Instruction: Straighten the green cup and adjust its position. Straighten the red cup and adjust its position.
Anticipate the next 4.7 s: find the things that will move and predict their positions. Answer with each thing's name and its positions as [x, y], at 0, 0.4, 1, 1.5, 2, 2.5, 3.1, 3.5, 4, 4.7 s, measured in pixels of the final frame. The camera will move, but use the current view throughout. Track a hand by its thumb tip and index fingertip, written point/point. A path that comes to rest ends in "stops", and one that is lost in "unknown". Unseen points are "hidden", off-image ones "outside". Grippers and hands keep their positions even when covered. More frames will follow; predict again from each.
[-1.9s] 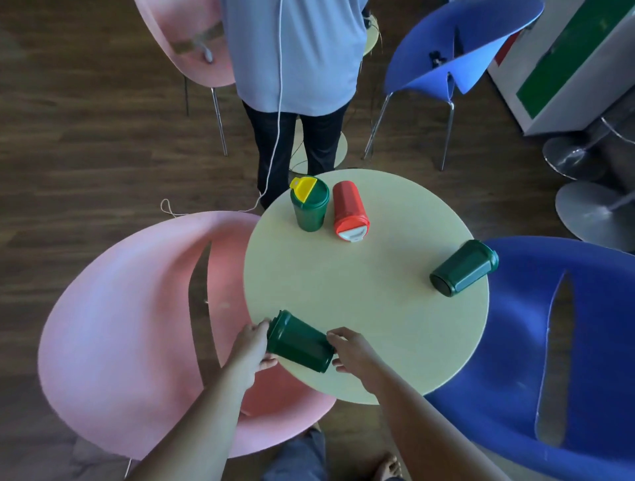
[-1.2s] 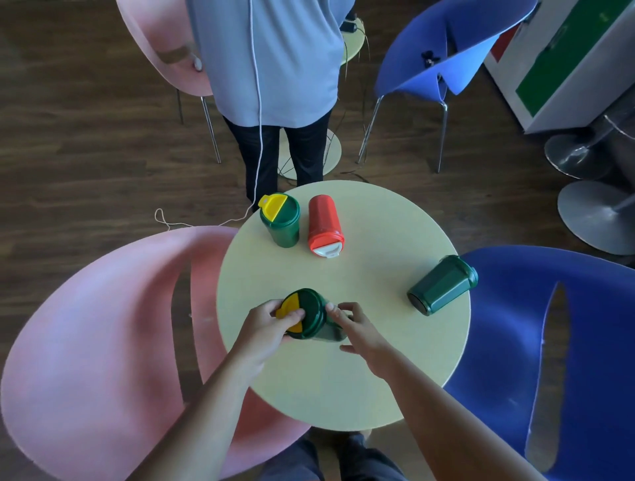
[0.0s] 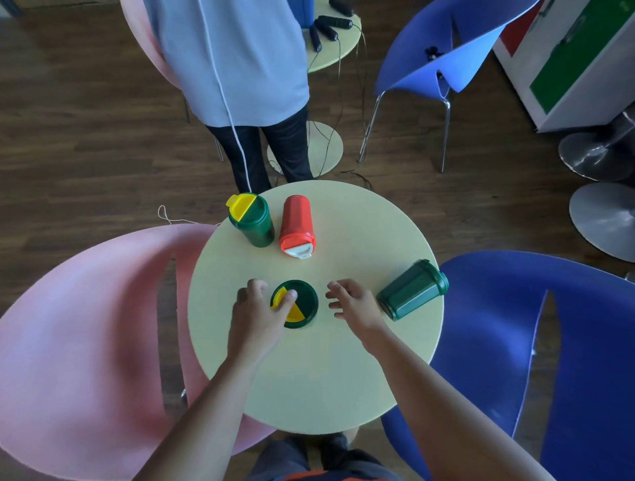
green cup with yellow lid flap: [413, 290] [413, 290] [416, 296] [381, 281] [346, 301] stops
left hand: [292, 291]/[267, 288] [400, 267]/[392, 243] [434, 288]/[438, 270] [365, 296]/[381, 250] [318, 293]/[352, 270] [290, 306]/[296, 277] [290, 309]/[292, 279] [289, 305]/[290, 280] [291, 304]/[280, 287] [287, 243]/[276, 240]
right hand: [333, 282]/[328, 289] [444, 266]/[434, 265] [449, 292]/[442, 286] [396, 280]/[394, 285] [357, 309]/[371, 323] [355, 303]/[363, 297] [349, 308]/[360, 297] [348, 313]/[362, 298] [347, 310]/[364, 298] [337, 228]/[340, 224]

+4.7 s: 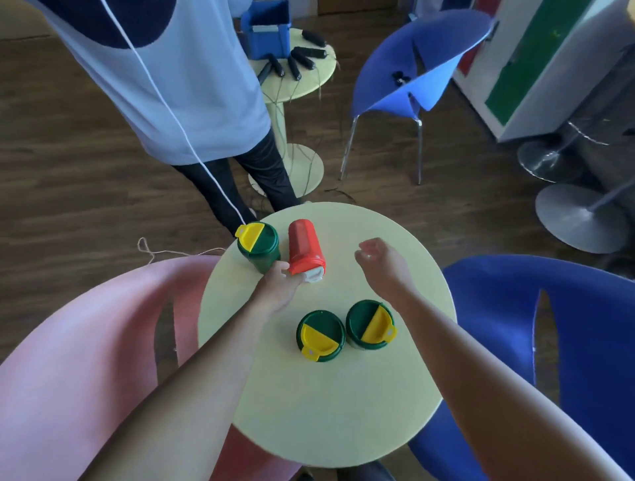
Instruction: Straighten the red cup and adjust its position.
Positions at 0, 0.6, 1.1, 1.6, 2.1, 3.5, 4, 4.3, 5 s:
red cup with white lid flap: [306, 250] [314, 248] [333, 261] [347, 266] [360, 267] [365, 277] stops
left hand: [306, 270]/[291, 267] [317, 251]/[306, 257] [339, 260]/[339, 237] [349, 268]/[339, 242] [351, 254]/[352, 247] [349, 263]/[350, 255] [299, 221]/[299, 221] [248, 220]/[234, 215] [259, 241]/[252, 237]
right hand: [356, 251]/[357, 246] [324, 240]/[328, 259] [354, 251]/[340, 283] [373, 269]/[361, 256] [375, 262]/[373, 257] [376, 269]/[378, 274] [344, 232]/[349, 234] [284, 234]/[284, 229] [287, 247]/[288, 244]

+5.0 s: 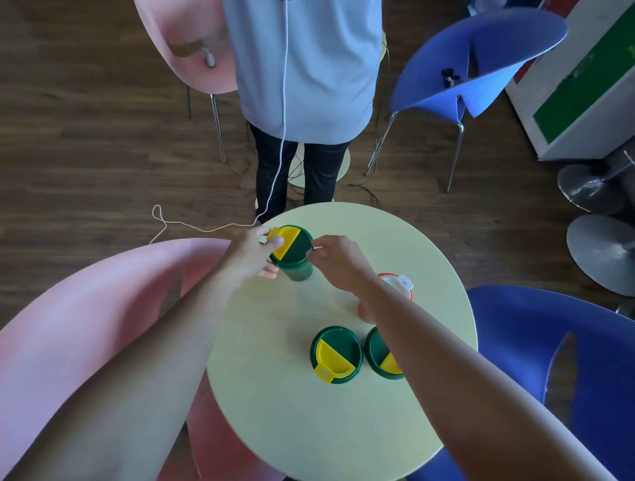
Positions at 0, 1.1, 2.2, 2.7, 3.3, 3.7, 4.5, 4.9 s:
green cup with yellow lid flap: [384, 354] [384, 354] [387, 348] [393, 347] [394, 348] [395, 349] [397, 355] [397, 355]
green cup with yellow lid flap: [292, 251] [333, 296] [336, 289] stops
left hand: [282, 241]/[275, 234] [332, 287]/[322, 278] [338, 354]/[326, 340] [336, 352]/[331, 340] [338, 348]/[326, 339] [337, 348]/[323, 338] [342, 351]/[341, 336] [489, 431]/[490, 373]
right hand: [313, 253]/[313, 248] [402, 301]/[401, 281] [395, 339]/[403, 326] [404, 347]/[404, 331] [405, 346]/[407, 330] [408, 344]/[412, 332] [419, 364]/[416, 352] [548, 467]/[556, 432]

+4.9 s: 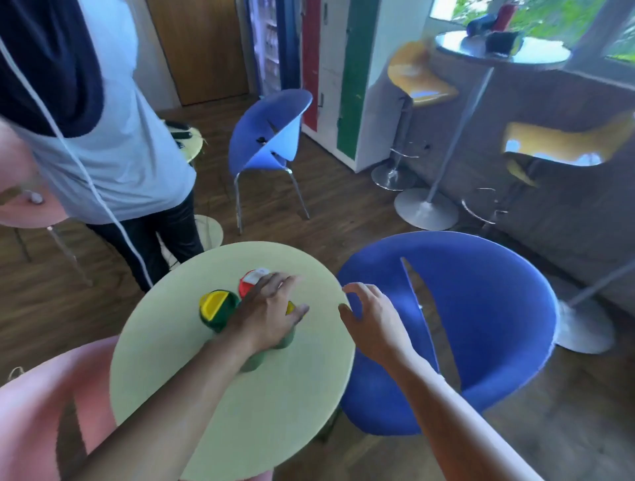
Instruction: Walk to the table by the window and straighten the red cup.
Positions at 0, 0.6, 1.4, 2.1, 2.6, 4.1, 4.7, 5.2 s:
left hand: [305, 304]/[300, 278] [606, 291]/[592, 250] outside outside outside outside outside outside
right hand: [342, 303]/[343, 287] outside outside outside outside outside outside outside

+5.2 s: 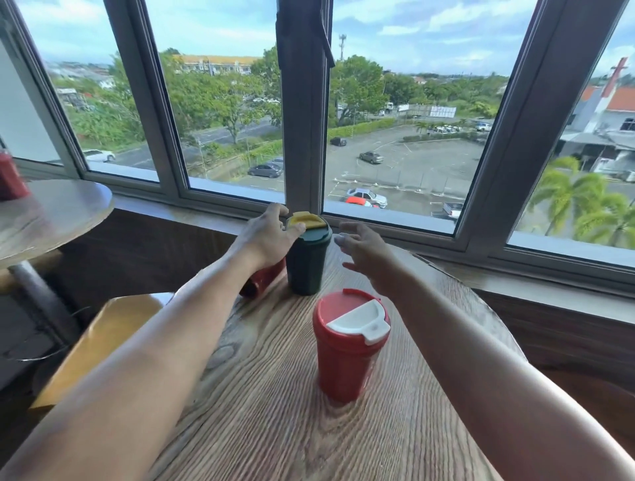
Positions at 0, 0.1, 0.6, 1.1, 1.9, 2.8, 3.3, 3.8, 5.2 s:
green cup with yellow lid flap: [308, 254] [307, 254] [324, 262] [338, 273] [342, 278] stops
red cup with white lid flap: [262, 276] [262, 276] [262, 276] [262, 276] [264, 264] [264, 271] [271, 317] [281, 317] [283, 322]
left hand: [303, 221]/[289, 214] [304, 224]/[293, 216] [299, 231]/[314, 224] [315, 248]/[339, 243] [277, 238]/[268, 227] [273, 280]/[256, 243] [265, 350]/[267, 295] [278, 343]/[259, 295] [290, 352]/[267, 310]
right hand: [335, 238]/[338, 229] [330, 240]/[334, 230] [342, 260]/[346, 236] [351, 288]/[353, 253] [379, 272]/[378, 257] [371, 292]/[364, 273] [371, 295]/[363, 274] [372, 296]/[363, 274] [381, 282]/[364, 276]

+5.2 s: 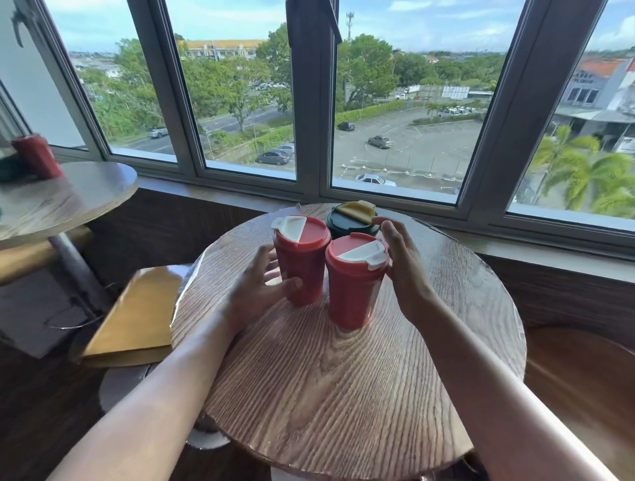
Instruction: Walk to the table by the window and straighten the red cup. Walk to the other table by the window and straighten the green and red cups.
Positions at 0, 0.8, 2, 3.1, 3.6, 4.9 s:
red cup with white lid flap: [355, 281] [335, 289] hidden hidden hidden hidden
red cup with white lid flap: [301, 260] [268, 269] hidden hidden hidden hidden
green cup with yellow lid flap: hidden outside outside outside [15, 178] [35, 192]
left hand: [307, 285]/[285, 257] [193, 263]/[188, 227] outside outside outside [10, 133]/[13, 133]
right hand: [382, 223]/[368, 224] [256, 226]/[267, 221] outside outside outside/[1, 158] [27, 143]/[42, 145]

